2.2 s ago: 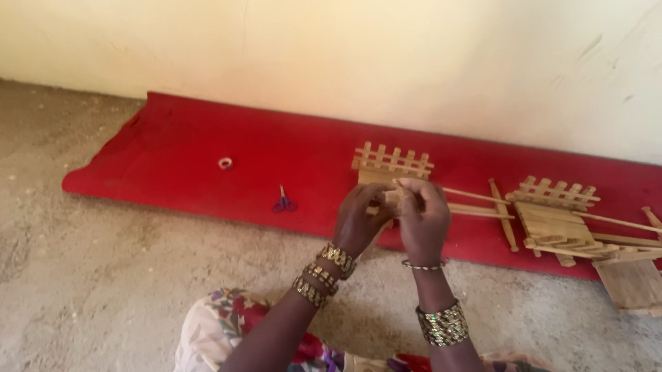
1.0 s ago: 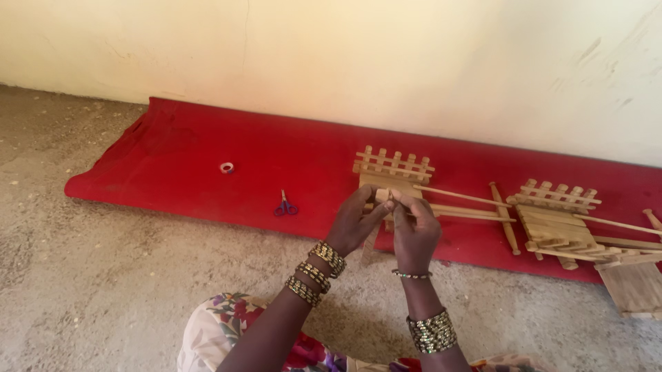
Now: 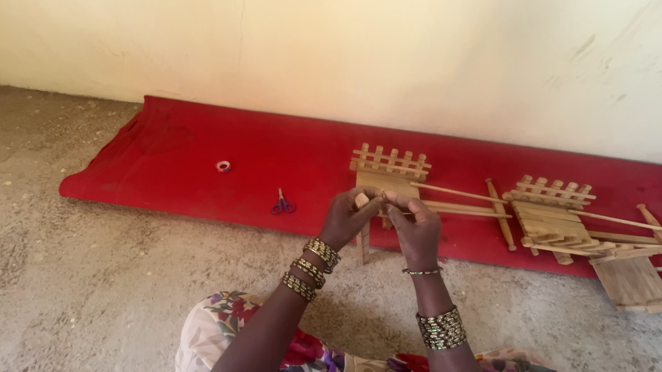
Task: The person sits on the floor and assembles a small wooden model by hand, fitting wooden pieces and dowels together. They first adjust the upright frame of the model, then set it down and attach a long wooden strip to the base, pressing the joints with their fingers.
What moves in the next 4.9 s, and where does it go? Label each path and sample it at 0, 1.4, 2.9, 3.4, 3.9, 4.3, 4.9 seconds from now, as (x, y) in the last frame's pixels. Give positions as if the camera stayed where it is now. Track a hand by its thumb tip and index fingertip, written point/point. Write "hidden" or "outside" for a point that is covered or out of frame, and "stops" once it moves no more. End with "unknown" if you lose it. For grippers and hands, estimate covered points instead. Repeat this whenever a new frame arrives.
left hand: (380, 201)/(381, 197) (389, 202)/(386, 203) (369, 189)/(374, 187) (368, 187)/(372, 181) (376, 186)/(379, 184) (384, 192)/(366, 189) (373, 191)/(370, 181)
right hand: (389, 206)/(389, 194) (393, 209)/(392, 203) (375, 229)/(371, 223) (372, 221)/(371, 215) (372, 235)/(373, 241) (380, 208)/(378, 203) (383, 203)/(381, 194)

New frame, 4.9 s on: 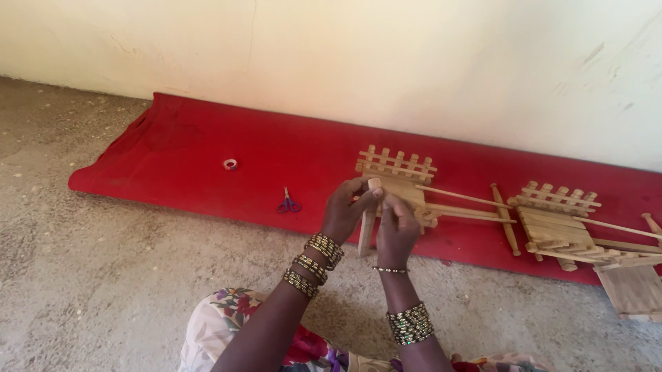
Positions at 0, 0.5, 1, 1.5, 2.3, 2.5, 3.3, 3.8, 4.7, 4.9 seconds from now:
left hand: (378, 193)/(375, 183) (372, 193)/(370, 187) (372, 197)/(367, 181) (373, 194)/(365, 187) (386, 196)/(368, 192) (385, 197)/(372, 178) (373, 187)/(362, 185) (367, 186)/(358, 185) (372, 201)/(364, 198) (376, 192)/(367, 188)
right hand: (387, 205)/(385, 196) (370, 249)/(369, 243) (381, 200)/(381, 187) (368, 237)/(368, 230) (378, 221)/(379, 214) (384, 210)/(385, 197) (363, 241)/(363, 240) (362, 215)/(362, 210) (369, 216)/(373, 202) (378, 212)/(379, 195)

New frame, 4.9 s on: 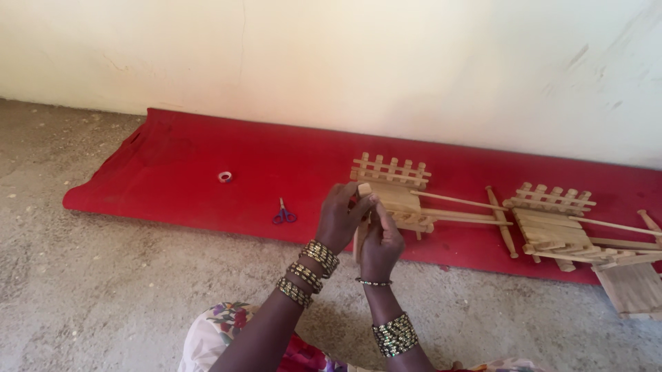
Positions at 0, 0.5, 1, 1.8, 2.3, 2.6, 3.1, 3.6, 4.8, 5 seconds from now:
right hand: (375, 218)/(376, 201) (361, 247)/(363, 239) (372, 222)/(372, 211) (371, 223)/(369, 213) (369, 236)/(367, 228) (380, 215)/(380, 203) (392, 205)/(387, 192) (396, 197)/(383, 183) (382, 213)/(382, 198) (371, 228)/(372, 213)

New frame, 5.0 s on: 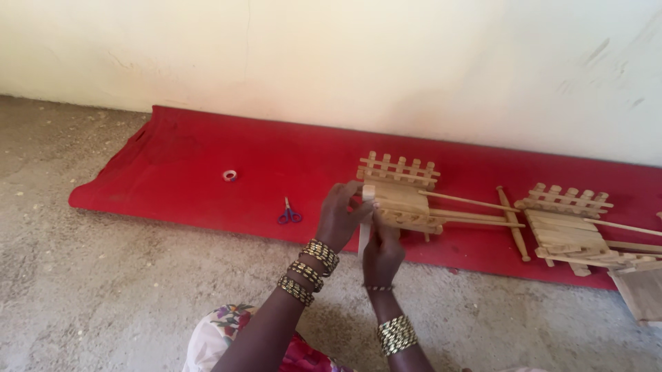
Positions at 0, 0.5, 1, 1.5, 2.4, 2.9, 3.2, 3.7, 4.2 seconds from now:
long flat wooden strip: (365, 222) (363, 221) (368, 225) (360, 222) (342, 217) (341, 221) (347, 222) stops
left hand: (375, 204)/(363, 187) (373, 201)/(363, 188) (383, 203)/(367, 194) (377, 195)/(360, 187) (343, 186)/(340, 183) (344, 188)/(340, 187) (354, 189)/(348, 190) (358, 190)/(349, 192) (366, 196)/(354, 187)
right hand: (377, 227)/(378, 212) (365, 229)/(376, 205) (362, 254)/(368, 240) (354, 244)/(367, 219) (333, 256)/(346, 234) (346, 217)/(352, 203) (351, 240)/(354, 230) (354, 235)/(355, 235) (360, 225)/(360, 216)

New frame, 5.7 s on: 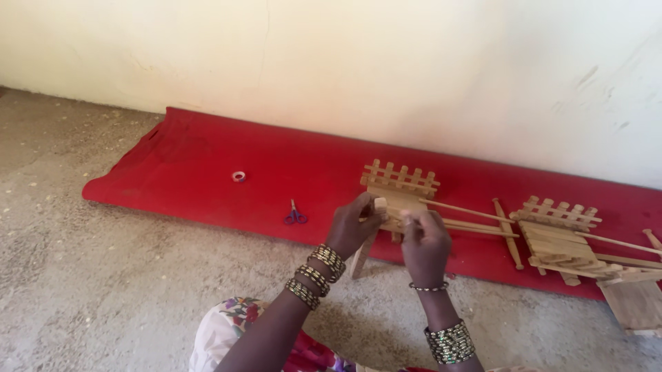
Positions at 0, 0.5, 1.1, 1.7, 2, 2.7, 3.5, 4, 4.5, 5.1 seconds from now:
left hand: (386, 215)/(379, 202) (387, 217)/(377, 211) (377, 215)/(379, 187) (366, 197)/(367, 183) (368, 199)/(368, 184) (375, 200)/(364, 193) (377, 201)/(364, 194) (373, 201)/(359, 190) (377, 199)/(362, 193) (384, 197)/(372, 190)
right hand: (409, 215)/(404, 213) (391, 209)/(387, 202) (382, 202)/(381, 193) (370, 243)/(369, 236) (374, 222)/(374, 220) (372, 226)/(372, 224) (375, 217)/(373, 216) (366, 241)/(368, 233) (364, 229)/(365, 228) (371, 229)/(371, 228)

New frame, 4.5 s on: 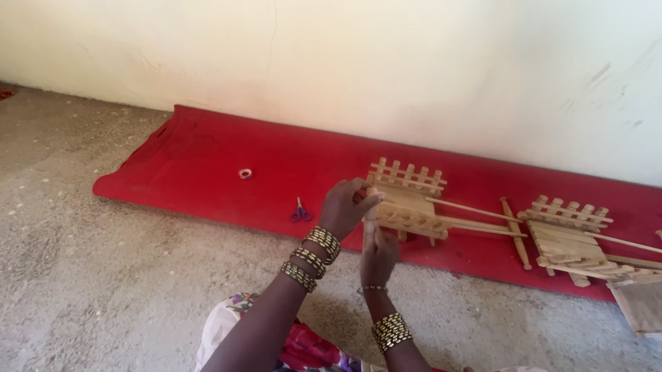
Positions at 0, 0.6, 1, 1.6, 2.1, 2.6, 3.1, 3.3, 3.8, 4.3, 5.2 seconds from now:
long flat wooden strip: (369, 228) (369, 228) (371, 225) (367, 224) (371, 224) (365, 228) (380, 237) (383, 240) (384, 241) (382, 240) (389, 235)
left hand: (383, 197)/(368, 191) (390, 195)/(378, 189) (384, 201)/(376, 186) (373, 197)/(367, 184) (382, 199)/(375, 184) (372, 201)/(374, 186) (394, 206)/(383, 192) (398, 213)/(392, 199) (401, 213)/(396, 203) (381, 218)/(379, 212) (389, 219)/(390, 217)
right hand: (369, 228)/(371, 226) (377, 228)/(377, 226) (372, 238)/(368, 246) (368, 237)/(372, 226) (365, 242)/(371, 223) (370, 214)/(377, 208) (398, 207)/(401, 206) (398, 221)/(398, 223) (409, 212)/(416, 194) (391, 227)/(395, 217) (397, 231)/(401, 221)

